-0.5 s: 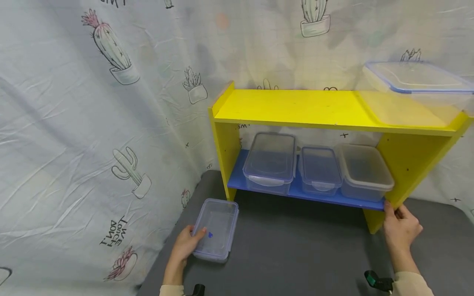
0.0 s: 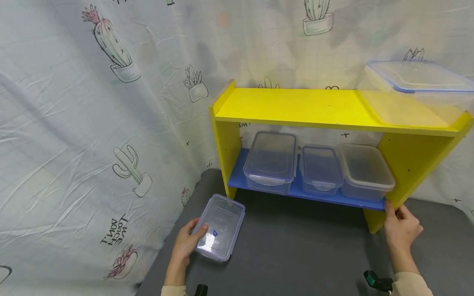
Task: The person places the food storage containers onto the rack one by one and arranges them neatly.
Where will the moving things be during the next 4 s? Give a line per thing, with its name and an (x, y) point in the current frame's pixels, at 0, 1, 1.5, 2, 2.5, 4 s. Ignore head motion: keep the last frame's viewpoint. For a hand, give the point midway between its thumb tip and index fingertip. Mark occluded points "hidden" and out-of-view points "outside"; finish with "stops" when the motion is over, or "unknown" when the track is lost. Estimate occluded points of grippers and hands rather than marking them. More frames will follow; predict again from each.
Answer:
clear lidded food container with blue valve: (220, 229) (221, 227) (222, 221) (221, 213) (223, 207) (239, 167)
left hand: (201, 224) (200, 227) (197, 225) (194, 223) (192, 221) (206, 193)

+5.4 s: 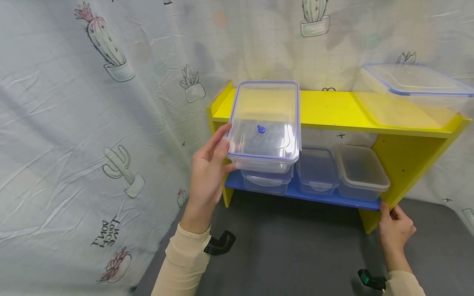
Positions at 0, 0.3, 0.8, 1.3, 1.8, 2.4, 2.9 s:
clear lidded food container with blue valve: (264, 126) (268, 119) (267, 113) (271, 106) (273, 103) (274, 103) (275, 97)
left hand: (227, 132) (231, 121) (232, 101) (240, 93) (242, 89) (261, 104) (265, 105)

